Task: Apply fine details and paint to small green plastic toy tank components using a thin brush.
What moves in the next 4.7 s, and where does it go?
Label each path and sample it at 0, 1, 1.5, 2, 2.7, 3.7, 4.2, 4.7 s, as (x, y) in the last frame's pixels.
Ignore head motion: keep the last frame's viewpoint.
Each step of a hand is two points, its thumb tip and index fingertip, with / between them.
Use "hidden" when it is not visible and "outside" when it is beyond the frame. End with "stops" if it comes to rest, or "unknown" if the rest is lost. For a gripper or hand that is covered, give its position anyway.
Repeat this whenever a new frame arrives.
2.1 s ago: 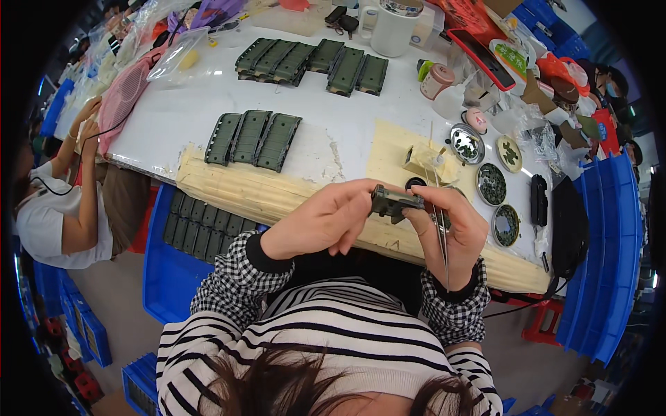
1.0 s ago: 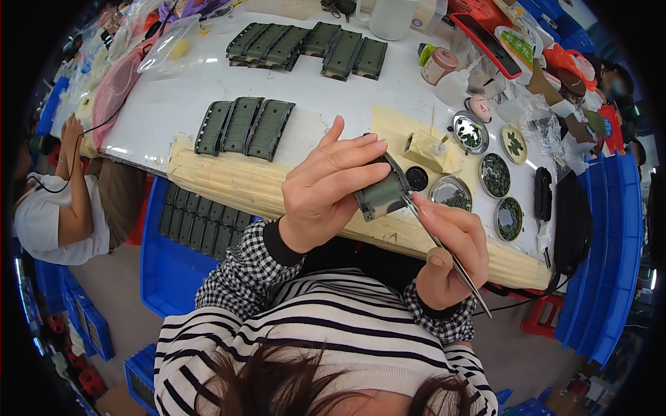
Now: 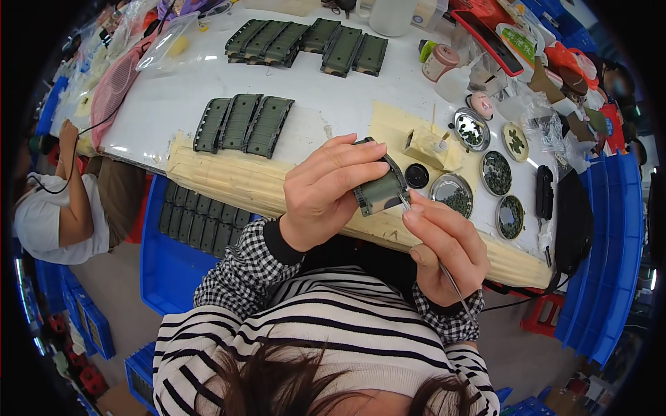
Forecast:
green camouflage toy tank hull: (379, 183) (383, 150) (386, 154) (394, 175) (384, 181) (381, 184) (390, 185) (393, 189)
metal tweezers: (441, 262) (494, 236) (477, 240) (472, 246) (457, 265) (444, 267) (489, 247) (477, 252)
left hand: (365, 178)/(383, 164) (379, 162)/(386, 145) (382, 163)/(388, 149) (388, 185)/(398, 170) (372, 191)/(396, 173) (371, 188)/(390, 170) (387, 192)/(390, 180) (387, 198)/(394, 182)
right hand: (402, 242)/(408, 214) (486, 228)/(473, 187) (451, 220)/(449, 187) (432, 224)/(448, 193) (419, 247)/(426, 211) (411, 239)/(419, 210) (435, 232)/(457, 197) (425, 243)/(444, 205)

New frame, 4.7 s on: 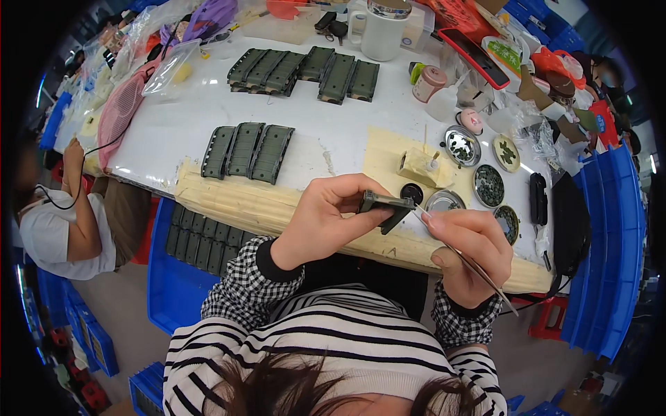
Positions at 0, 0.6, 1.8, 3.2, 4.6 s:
green camouflage toy tank hull: (388, 208) (389, 194) (391, 192) (390, 199) (385, 227)
metal tweezers: (466, 260) (451, 264) (438, 266) (484, 240) (442, 209)
left hand: (383, 217)/(389, 202) (365, 201)/(384, 175) (370, 196)/(384, 175) (388, 207)/(390, 194) (392, 221)/(397, 212)
right hand: (418, 256)/(432, 220) (410, 261)/(415, 225) (412, 250)/(405, 225) (493, 240)/(465, 200) (413, 191)/(417, 179)

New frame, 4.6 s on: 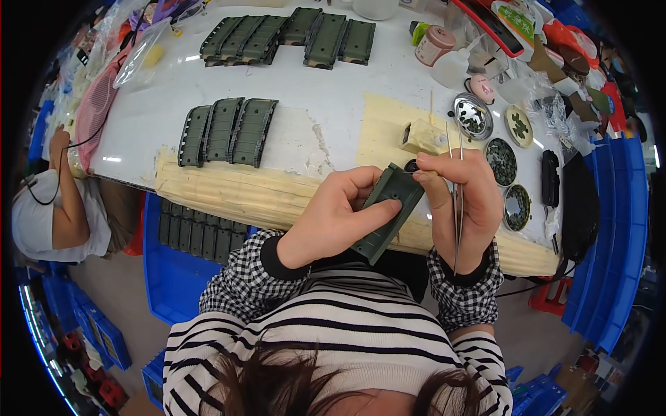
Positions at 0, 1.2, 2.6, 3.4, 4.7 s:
green camouflage toy tank hull: (387, 212) (355, 208) (364, 203) (366, 212) (368, 208)
metal tweezers: (456, 198) (512, 161) (450, 235) (424, 265) (519, 233)
left hand: (396, 206)/(401, 193) (372, 210)/(367, 173) (367, 194)/(368, 162) (373, 205)/(382, 206) (370, 211)/(341, 129)
right hand: (421, 173)/(427, 161) (497, 155)/(502, 156) (413, 205)/(414, 189) (395, 213)/(399, 202) (500, 199)/(507, 191)

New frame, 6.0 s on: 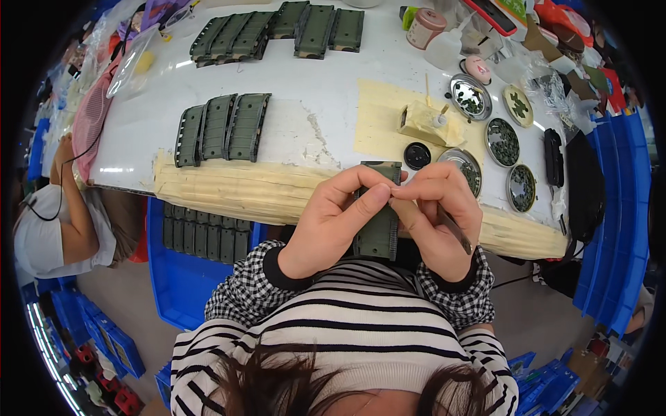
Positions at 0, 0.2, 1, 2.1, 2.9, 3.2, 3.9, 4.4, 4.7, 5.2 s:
green camouflage toy tank hull: (379, 211) (368, 205) (368, 209) (363, 198) (367, 217) (367, 216) (372, 196) (371, 197) (383, 188) (337, 168)
metal tweezers: (447, 220) (438, 238) (425, 237) (464, 138) (486, 197) (490, 192) (486, 199) (479, 194) (486, 182) (496, 166)
thin applicator stick: (443, 110) (443, 110) (443, 110) hidden (433, 157) (428, 160) (430, 162) (428, 158) (452, 116) (443, 110)
left hand: (382, 191)/(395, 191) (376, 189)/(387, 196) (373, 218)/(353, 136) (349, 155)/(384, 154) (358, 166)/(399, 178) (357, 166)/(399, 174) (386, 212)/(393, 165) (383, 213)/(393, 170) (373, 208)/(385, 164) (330, 149)/(334, 121)
right hand: (396, 201)/(399, 187) (395, 198)/(400, 188) (394, 192)/(394, 180) (448, 117)/(450, 105) (440, 156)/(430, 148) (450, 150)/(437, 140) (447, 157)/(438, 146) (443, 152)/(428, 148) (473, 117)/(474, 112) (466, 132)/(477, 107)

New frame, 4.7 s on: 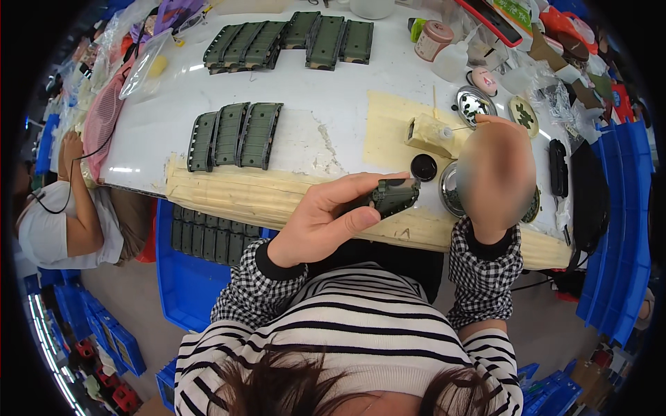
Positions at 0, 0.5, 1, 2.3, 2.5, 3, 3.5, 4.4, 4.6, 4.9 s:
green camouflage toy tank hull: (390, 198) (346, 177) (292, 140) stops
green camouflage toy tank hull: (326, 43) (326, 43) (326, 43) (374, 196) (391, 200) (403, 217) stops
metal tweezers: (489, 193) (500, 178) (515, 218) (502, 202) (508, 212) (470, 256) (438, 278) (453, 265) stops
left hand: (380, 217)/(393, 175) (340, 159)/(344, 131) (318, 132)/(289, 90) (379, 189)/(370, 142) (396, 195)/(407, 188) (401, 190)/(406, 207) (397, 183)/(406, 207) stops
right hand: (478, 129)/(479, 125) (471, 145)/(482, 120) (498, 179)/(495, 164) (477, 188)/(475, 185) (486, 201)/(473, 195) (427, 244)/(432, 218) (418, 243)/(414, 224) (413, 246)/(414, 217) stops

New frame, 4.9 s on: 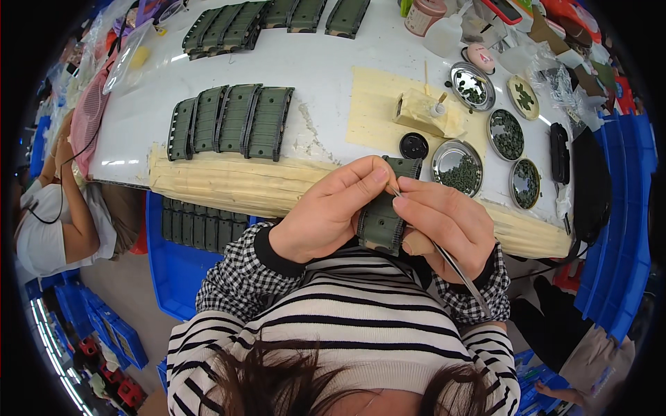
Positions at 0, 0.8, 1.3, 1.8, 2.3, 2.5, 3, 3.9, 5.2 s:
green camouflage toy tank hull: (389, 206) (388, 203) (386, 201) (352, 166) (343, 166) (348, 160) (348, 161) (346, 163) (351, 168)
metal tweezers: (444, 255) (444, 252) (461, 239) (468, 172) (491, 197) (473, 220) (465, 221) (460, 224) (455, 248)
right hand: (399, 235)/(400, 200) (394, 242)/(400, 201) (413, 222)/(411, 199) (436, 156)/(430, 148) (461, 173)/(442, 166) (447, 203)/(422, 191) (434, 205)/(415, 188) (425, 202)/(412, 189) (406, 233)/(408, 205)

